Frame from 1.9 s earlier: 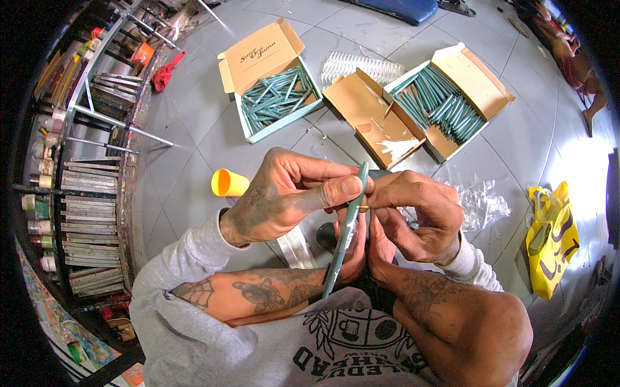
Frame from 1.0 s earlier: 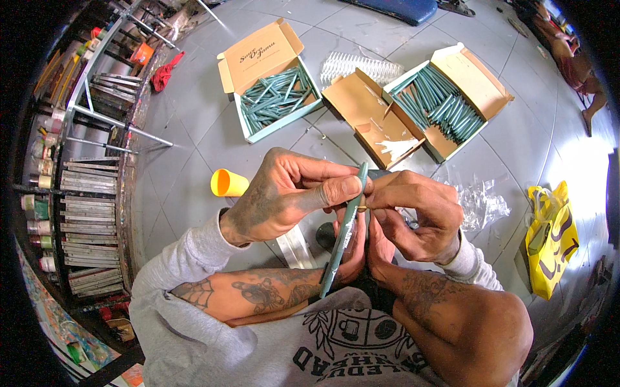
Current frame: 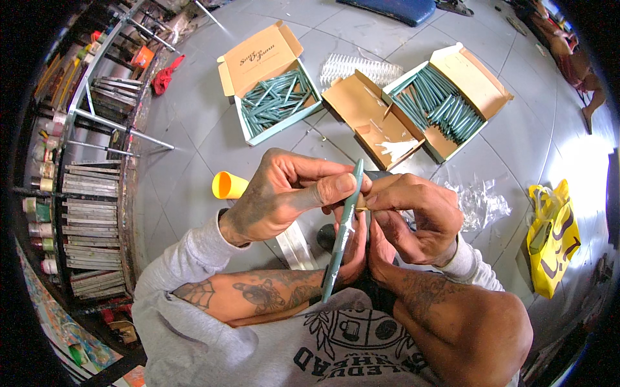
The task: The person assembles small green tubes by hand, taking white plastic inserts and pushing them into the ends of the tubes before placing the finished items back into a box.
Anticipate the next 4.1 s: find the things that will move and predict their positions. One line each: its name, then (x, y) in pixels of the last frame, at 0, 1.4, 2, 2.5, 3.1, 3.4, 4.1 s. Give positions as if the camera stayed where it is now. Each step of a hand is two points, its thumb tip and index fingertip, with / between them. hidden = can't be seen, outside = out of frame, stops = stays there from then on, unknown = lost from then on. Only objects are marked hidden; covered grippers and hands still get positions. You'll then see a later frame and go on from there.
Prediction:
thin wooden stick: (367, 209) (367, 207) (365, 206) (373, 188) (377, 187) (384, 182) (382, 189)
left hand: (349, 184)/(360, 189) (352, 184)/(361, 187) (349, 179)/(360, 183) (341, 165)/(357, 172) (344, 168)/(358, 175) (345, 173)/(360, 179) (350, 176)/(363, 179)
right hand: (378, 210)/(375, 200) (382, 214)/(373, 200) (381, 205)/(375, 198) (356, 242)/(369, 203) (371, 227)/(373, 199) (366, 217)/(376, 192) (378, 210)/(385, 199)

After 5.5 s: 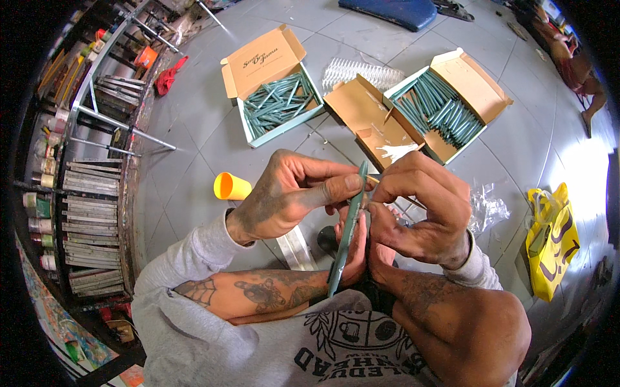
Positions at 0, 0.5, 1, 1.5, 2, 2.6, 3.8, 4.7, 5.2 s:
green pen-like tube: (349, 229) (351, 230) (353, 231) (356, 232) (359, 230) (355, 224) (367, 223) (350, 186) (344, 198)
thin wooden stick: (403, 197) (403, 190) (402, 192) (384, 181) (386, 180) (397, 187) (446, 179) (402, 201) (380, 211)
left hand: (356, 185)/(367, 184) (357, 188)/(368, 183) (358, 189)/(368, 185) (360, 191)/(370, 190) (361, 194)/(370, 185) (351, 181)/(364, 184) (358, 189)/(372, 183) (345, 165)/(339, 169) (319, 149)/(311, 169)
right hand: (378, 204)/(386, 193) (379, 200)/(386, 190) (377, 200)/(385, 190) (380, 197)/(388, 190) (381, 197)/(386, 191) (376, 202)/(388, 187) (414, 190)/(423, 173) (351, 208)/(360, 194) (352, 221)/(359, 206)

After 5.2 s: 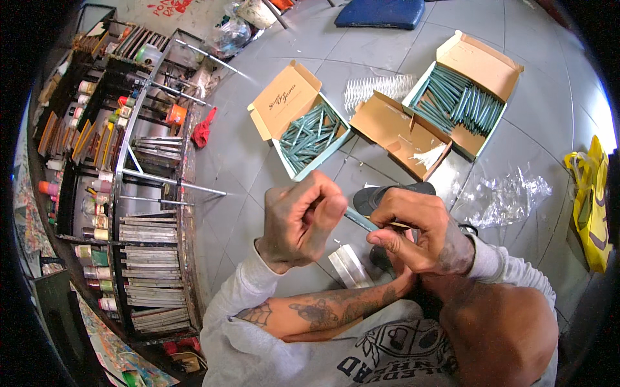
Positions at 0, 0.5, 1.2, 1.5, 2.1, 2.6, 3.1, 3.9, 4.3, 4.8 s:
green pen-like tube: (362, 221) (348, 225) (357, 216) (354, 213) (349, 204) (343, 208) (341, 210) (343, 227) stops
thin wooden stick: (399, 225) (391, 221) (378, 213) (365, 196) (381, 239) hidden hidden hidden hidden hidden
left hand: (327, 187)/(330, 202) (344, 206)/(336, 213) (357, 205)/(336, 213) (346, 193)/(326, 207) (306, 172)/(294, 210) (314, 176)/(301, 214) (315, 184)/(302, 219) (327, 215)/(315, 224) (336, 218)/(319, 222) (326, 220)/(320, 221)
right hand: (375, 239)/(380, 224) (354, 222)/(368, 233) (372, 225)/(368, 213) (376, 214)/(375, 205) (363, 229)/(365, 220) (363, 229)/(374, 228) (363, 226)/(371, 224) (357, 233)/(356, 220) (357, 232)/(355, 217) (358, 226)/(358, 216)

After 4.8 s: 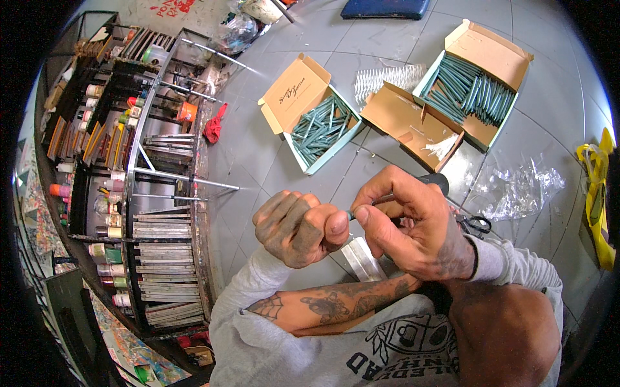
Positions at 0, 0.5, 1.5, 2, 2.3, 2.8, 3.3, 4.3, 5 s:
green pen-like tube: (350, 215) (351, 210) (351, 196) (346, 189) (346, 185) (345, 186) (311, 192) (362, 181) (381, 178)
thin wooden stick: hidden hidden (398, 219) (423, 199) (443, 175) (469, 174) (506, 155) hidden hidden
strip of clear tape with white residue: hidden hidden (367, 182) (386, 163) (406, 147) (423, 138) (470, 129) hidden hidden
left hand: (334, 211)/(327, 212) (338, 204)/(328, 210) (328, 194)/(318, 204) (300, 196)/(302, 199) (292, 198)/(294, 204) (282, 209)/(287, 209) (241, 217)/(252, 217) (331, 168)/(332, 168) (338, 151)/(372, 174)
right hand: (366, 217)/(366, 207) (367, 208)/(369, 206) (381, 174)/(378, 179) (407, 150)/(402, 151) (435, 133)/(428, 134) (457, 125)/(446, 129) (501, 116)/(490, 112) (397, 203)/(398, 218) (406, 184)/(413, 202)

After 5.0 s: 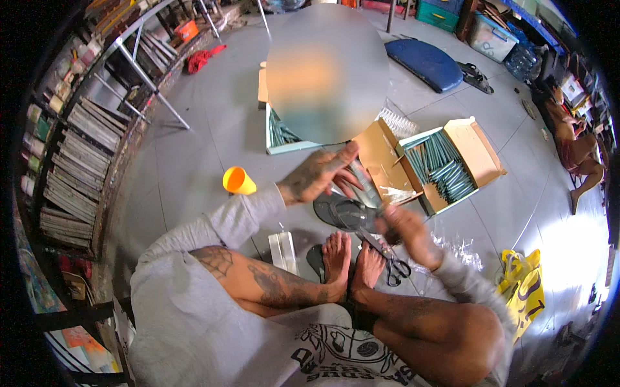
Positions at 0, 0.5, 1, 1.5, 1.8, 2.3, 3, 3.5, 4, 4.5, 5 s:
green pen-like tube: hidden hidden hidden hidden hidden hidden (329, 127) (329, 94) hidden hidden hidden
green pen-like tube: hidden hidden hidden hidden hidden hidden hidden hidden (282, 121) (335, 138) (318, 172)
left hand: (350, 147)/(353, 182) (277, 223)/(277, 229) (276, 141)/(275, 139) (283, 130)/(286, 122) (290, 165)/(292, 166) (287, 136)/(289, 130) (308, 117)/(317, 112) (325, 67)/(324, 71) (279, 98)/(281, 105) (316, 112)/(321, 120) (294, 148)/(303, 152)
right hand: (392, 203)/(382, 221) (316, 113)/(330, 127) (402, 186)/(398, 186) (332, 256)/(330, 249) (329, 246)/(328, 241) (441, 180)/(437, 176) (355, 130)/(346, 141) (333, 121)/(330, 123) (372, 162)/(379, 156) (347, 164)/(357, 160) (326, 183)/(331, 186)

